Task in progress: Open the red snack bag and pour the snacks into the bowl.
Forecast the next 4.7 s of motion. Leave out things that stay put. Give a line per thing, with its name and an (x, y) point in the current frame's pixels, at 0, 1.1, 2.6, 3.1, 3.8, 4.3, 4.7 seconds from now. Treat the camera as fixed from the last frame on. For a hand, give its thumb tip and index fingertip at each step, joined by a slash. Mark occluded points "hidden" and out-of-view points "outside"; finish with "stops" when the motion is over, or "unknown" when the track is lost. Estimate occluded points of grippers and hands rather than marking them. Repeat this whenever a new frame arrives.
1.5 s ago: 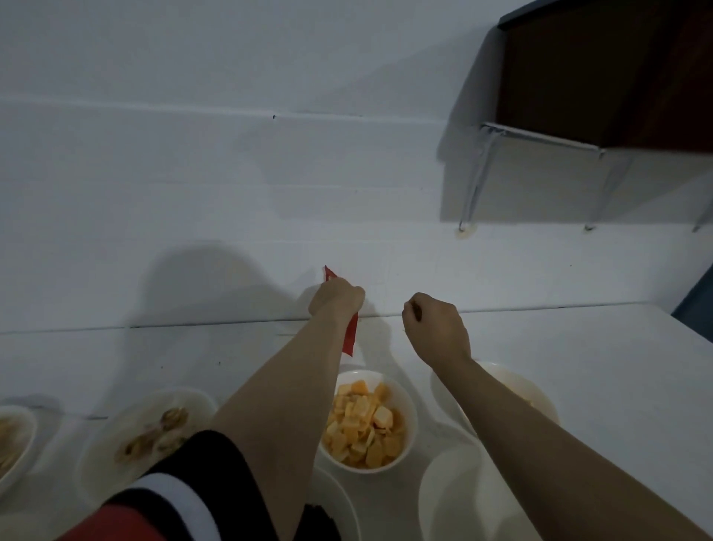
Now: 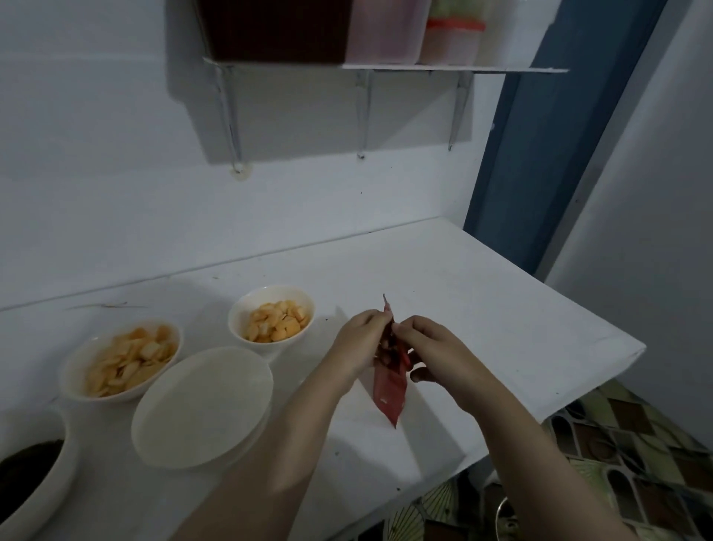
red snack bag: (390, 368) (392, 366) (422, 321) (390, 275) (217, 278) (138, 328) (140, 337)
left hand: (390, 312)/(396, 331) (385, 319)/(385, 332) (403, 314)/(399, 320) (349, 275)/(371, 276) (188, 254)/(216, 259) (84, 272)/(118, 285) (81, 275)/(98, 306)
right hand: (393, 325)/(394, 345) (399, 316)/(405, 332) (452, 299)/(452, 317) (435, 250)/(427, 270) (236, 250)/(252, 276) (172, 295)/(170, 300) (203, 324)/(196, 331)

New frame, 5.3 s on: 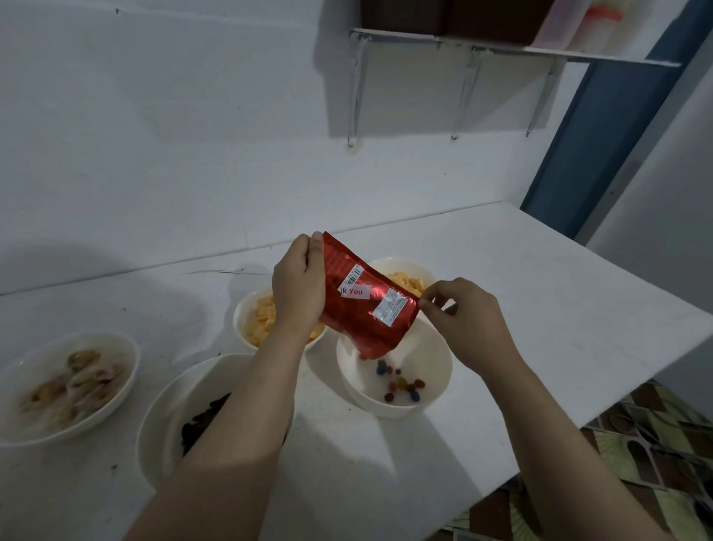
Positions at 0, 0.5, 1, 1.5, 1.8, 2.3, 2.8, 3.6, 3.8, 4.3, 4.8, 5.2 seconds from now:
red snack bag: (365, 297) (367, 298) (367, 297) (376, 288) (387, 286) (406, 312) (415, 299) (413, 299) (389, 303) (441, 266) outside outside
left hand: (319, 233)/(315, 266) (325, 233)/(323, 267) (325, 230)/(322, 265) (352, 252)/(338, 251) (380, 257)/(369, 245) (385, 266)/(387, 260) (396, 287)/(394, 270) (393, 258)/(398, 253) (364, 256)/(371, 255) (396, 263)/(398, 254) (674, 323)/(677, 327) outside
right hand: (423, 301)/(420, 307) (423, 305)/(421, 308) (424, 308)/(422, 313) (418, 291)/(400, 284) (428, 295)/(422, 271) (434, 278)/(420, 274) (445, 264)/(435, 265) (444, 267)/(434, 268) (401, 304)/(396, 303) (479, 300)/(473, 286) outside outside

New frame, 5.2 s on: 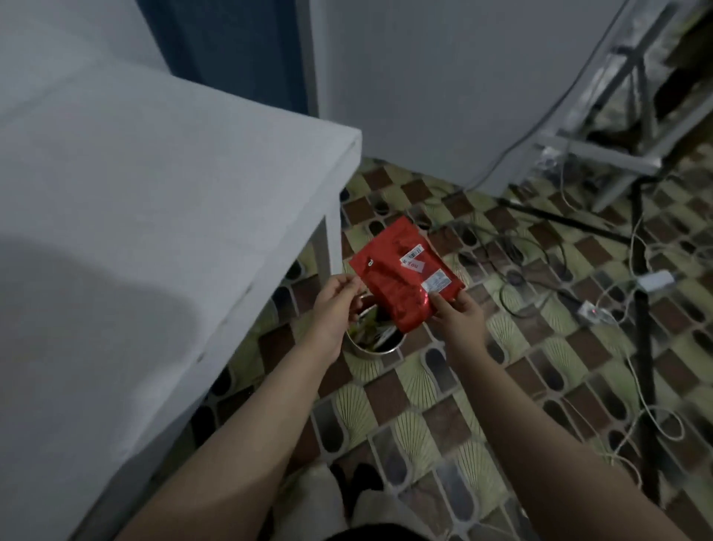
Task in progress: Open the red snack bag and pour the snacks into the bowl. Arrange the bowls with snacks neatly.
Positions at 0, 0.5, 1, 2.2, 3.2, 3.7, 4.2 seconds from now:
red snack bag: (405, 273) (386, 331) (379, 315) hidden hidden hidden hidden
left hand: (357, 282)/(361, 284) (355, 316)/(359, 317) (375, 276)/(380, 275) unknown
right hand: (431, 296)/(431, 285) (395, 324)/(395, 330) (408, 271)/(401, 278) unknown

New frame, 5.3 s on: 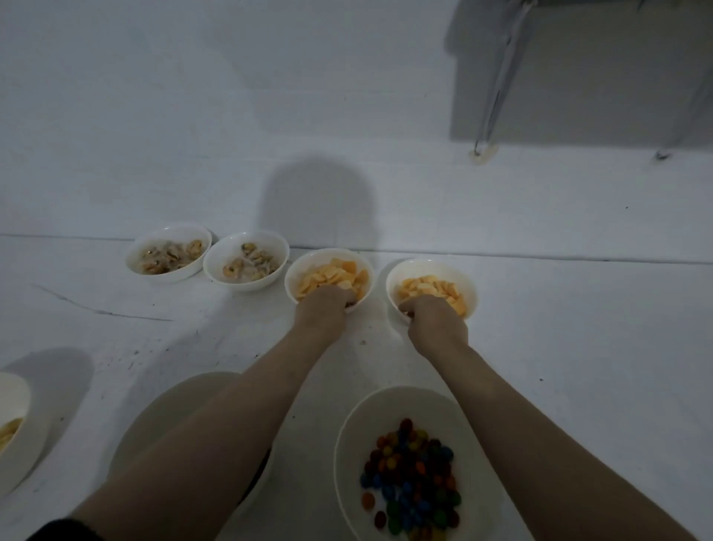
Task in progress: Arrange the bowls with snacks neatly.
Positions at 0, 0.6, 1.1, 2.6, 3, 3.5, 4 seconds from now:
large white bowl of dark snacks: (192, 448) (192, 448) (192, 448) (192, 448) (192, 448) (263, 329) (257, 319)
large white bowl of yellow sticks: (9, 433) (9, 433) (9, 433) (9, 433) outside (141, 319) (159, 312)
small white bowl of orange crackers: (329, 280) (329, 264) stops
small white bowl of orange crackers: (431, 291) (415, 270) stops
left hand: (340, 307)/(355, 298) (337, 292)/(346, 275) (282, 402)/(250, 399) (110, 410)/(92, 373) (33, 426)/(52, 406) (147, 349)/(177, 338) (167, 342)/(194, 332)
right hand: (420, 317)/(399, 301) (401, 292)/(390, 277) (328, 412)/(330, 405) (179, 401)/(156, 389) (118, 381)/(100, 374) (206, 351)/(222, 317) (220, 346)/(216, 317)

